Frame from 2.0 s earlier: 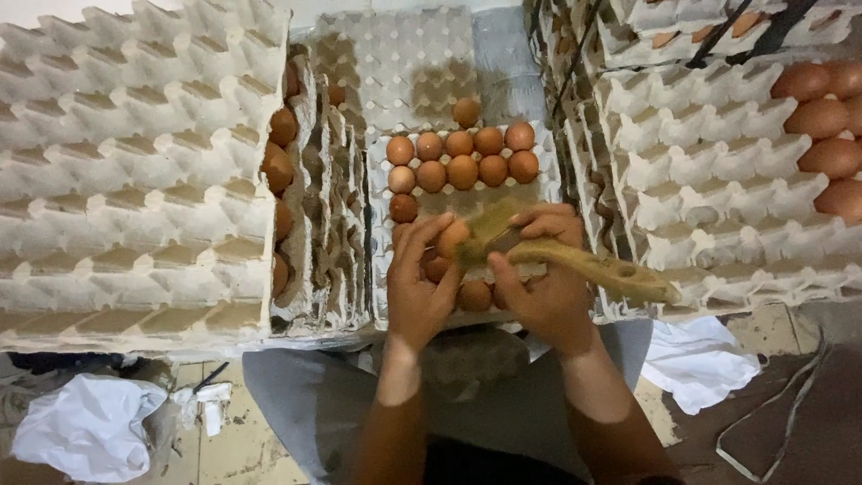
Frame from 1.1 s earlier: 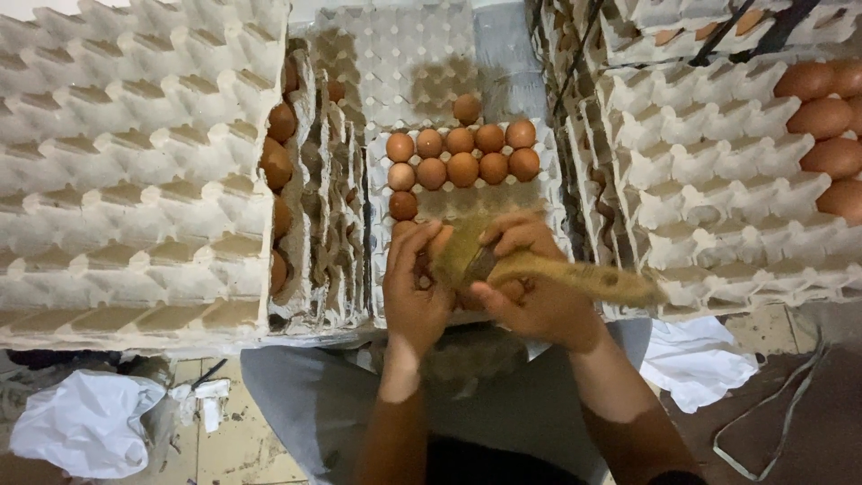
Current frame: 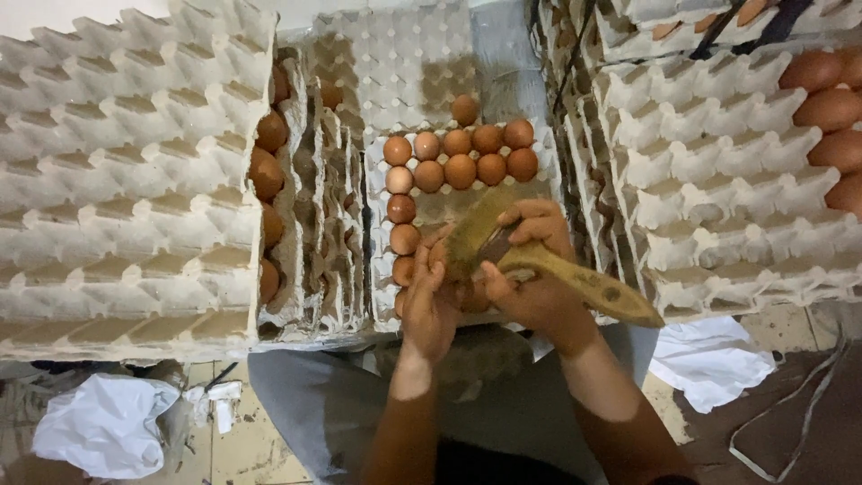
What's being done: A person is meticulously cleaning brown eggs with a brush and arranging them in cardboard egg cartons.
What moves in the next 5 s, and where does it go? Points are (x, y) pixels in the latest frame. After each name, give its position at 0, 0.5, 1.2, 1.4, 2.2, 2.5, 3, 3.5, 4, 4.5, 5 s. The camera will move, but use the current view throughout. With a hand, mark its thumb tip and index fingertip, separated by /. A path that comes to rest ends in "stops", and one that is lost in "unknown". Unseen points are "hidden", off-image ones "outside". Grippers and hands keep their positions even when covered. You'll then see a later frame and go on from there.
wooden-handled brush: (543, 263) (538, 295) (536, 303) (547, 278) (565, 306) (577, 289) (580, 249) (568, 305) (572, 305) (559, 343) (525, 378)
brown egg: (440, 252) (440, 250) (443, 250) (447, 249) (459, 252) (461, 255) (463, 259) (454, 251) (425, 242) (425, 214) (428, 213)
left hand: (437, 261)/(448, 228) (424, 253)/(439, 230) (429, 250)/(453, 227) (441, 257)/(452, 230) (447, 260)/(470, 233) (471, 273)/(457, 235) (476, 280)/(453, 236) (438, 265)/(449, 240) (437, 259)/(414, 221) (430, 230)/(422, 207) (432, 231)/(429, 205)
right hand: (483, 260)/(518, 244) (471, 301)/(503, 277) (470, 310)/(500, 289) (491, 273)/(526, 263) (495, 309)/(532, 292) (502, 298)/(537, 275) (523, 236)/(556, 228) (491, 313)/(526, 288) (512, 289)/(546, 282) (502, 334)/(533, 325) (475, 386)/(489, 358)

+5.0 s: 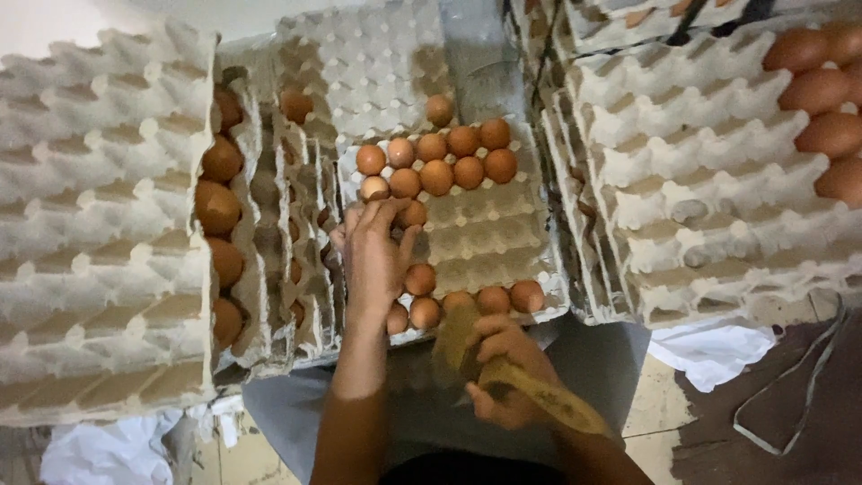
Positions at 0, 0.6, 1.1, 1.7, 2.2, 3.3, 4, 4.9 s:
wooden-handled brush: (519, 377) (496, 384) (498, 382) (520, 389) (547, 320) (524, 307) (562, 290) (555, 294)
brown egg: (843, 179) (843, 179) (747, 157) (612, 125) (436, 280) (433, 285) (438, 277) (441, 277)
left hand: (417, 232)/(412, 206) (841, 200)/outside outside (623, 145)/(630, 94) (422, 282)/(439, 252) (424, 290)/(432, 257) (451, 300)/(430, 251) (455, 299)/(444, 259)
right hand: (469, 389)/(481, 359) (473, 409)/(475, 391) (469, 409)/(471, 395) (485, 415)/(488, 393) (494, 312)/(518, 302) (466, 295)/(502, 288) (499, 294)/(535, 276) (482, 299)/(523, 276)

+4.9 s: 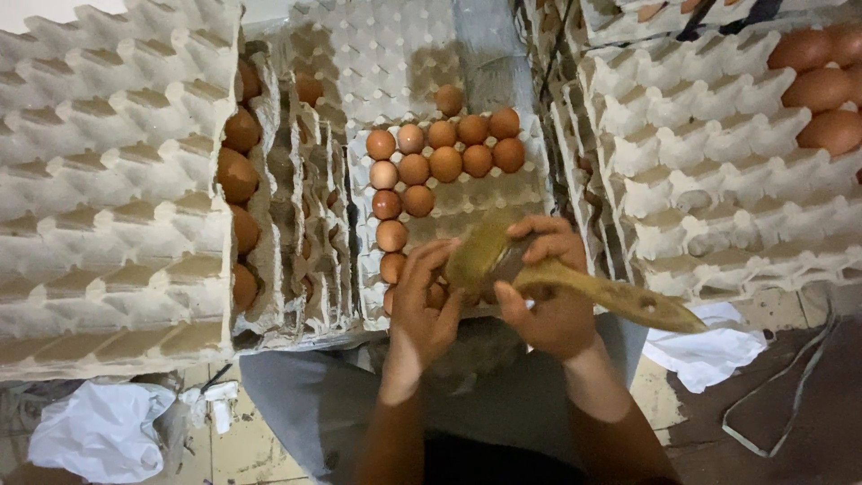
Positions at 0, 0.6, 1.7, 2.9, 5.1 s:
wooden-handled brush: (566, 279) (542, 310) (552, 302) (558, 310) (807, 341)
brown egg: (451, 263) (434, 262) (449, 276) (419, 230) (418, 229)
left hand: (464, 285)/(455, 245) (419, 266)/(441, 230) (432, 279)/(449, 249) (425, 239)/(418, 225) (454, 280)/(460, 258)
right hand: (493, 282)/(534, 261) (464, 321)/(503, 296) (482, 288)/(525, 279) (499, 294)/(533, 284) (816, 296)/outside

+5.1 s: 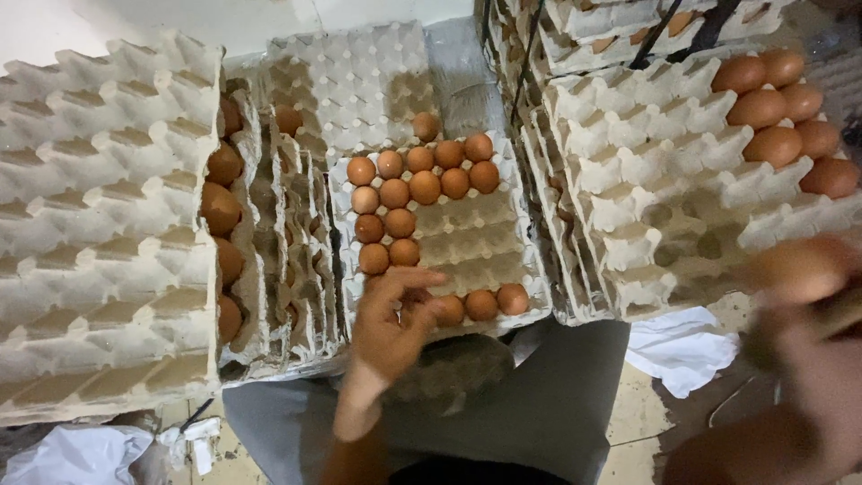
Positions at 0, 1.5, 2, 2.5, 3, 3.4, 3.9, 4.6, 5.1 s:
wooden-handled brush: (768, 344) (503, 330) (536, 318) (530, 297) (518, 298) (514, 305) (501, 337) (503, 328) (532, 288)
light brown egg: (797, 269) (391, 288) (422, 289) (420, 291) (418, 290) (417, 283) (408, 281) (407, 281) (423, 288)
left hand: (436, 302)/(441, 280) (409, 301)/(378, 267) (434, 307)/(419, 267) (428, 306)/(424, 267) (421, 294)/(434, 268) (406, 290)/(423, 255) (393, 287)/(414, 257) (396, 285)/(413, 254) (410, 288)/(429, 265)
right hand: (771, 301)/(817, 269) (455, 354)/(481, 317) (460, 354)/(506, 303) (457, 318)/(500, 279) (445, 315)/(490, 283) (445, 319)/(486, 287) (435, 365)/(460, 327) (434, 355)/(463, 315) (461, 305)/(509, 273)

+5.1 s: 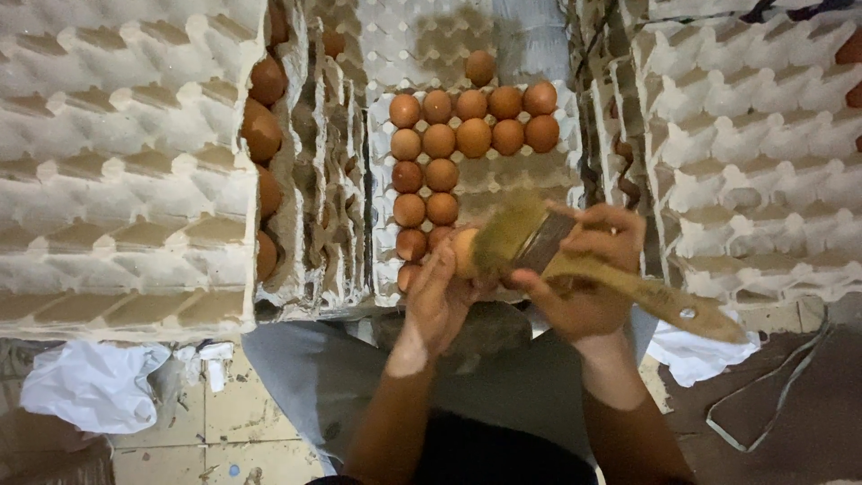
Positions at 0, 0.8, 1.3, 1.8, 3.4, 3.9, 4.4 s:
wooden-handled brush: (597, 271) (609, 279) (611, 271) (616, 279) (746, 411) hidden hidden
light brown egg: (466, 252) (477, 252) (465, 250) (465, 253) (481, 173) (494, 172) (476, 181)
left hand: (452, 250)/(475, 229) (482, 270)/(481, 231) (467, 270)/(456, 230) (455, 273)/(448, 242) (491, 189)/(483, 162) (505, 178)/(494, 158) (535, 218)/(533, 190)
right hand: (511, 277)/(573, 250) (503, 289)/(563, 254) (510, 280)/(574, 249) (515, 288)/(584, 259) outside/(853, 424) unknown

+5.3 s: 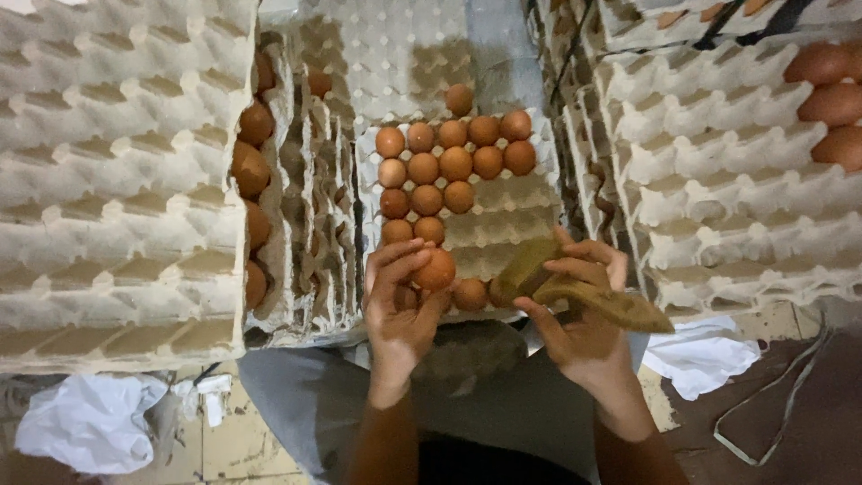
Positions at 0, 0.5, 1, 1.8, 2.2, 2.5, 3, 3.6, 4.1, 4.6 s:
wooden-handled brush: (579, 288) (609, 314) (578, 305) (545, 335) (540, 350) (549, 332) (542, 338) (602, 304) (598, 284) (610, 284)
reddish brown egg: (432, 268) (445, 262) (455, 273) (441, 271) (441, 270) (441, 270) (449, 268) (471, 274) (477, 275) (464, 271)
left hand: (457, 282)/(424, 252) (467, 282)/(436, 242) (474, 289)/(470, 257) (443, 269)/(461, 244) (429, 270)/(449, 241) (427, 270)/(452, 245) (437, 273)/(457, 242) (472, 290)/(472, 248) (486, 292)/(475, 249) (471, 290)/(452, 248)
right hand: (518, 297)/(552, 268) (515, 330)/(573, 288) (497, 302)/(552, 278) (472, 339)/(496, 313) (481, 343)/(493, 317) (488, 332)/(505, 309) (481, 327)/(510, 314) (525, 309)/(573, 293) (523, 284)/(575, 268) (530, 281)/(585, 269)

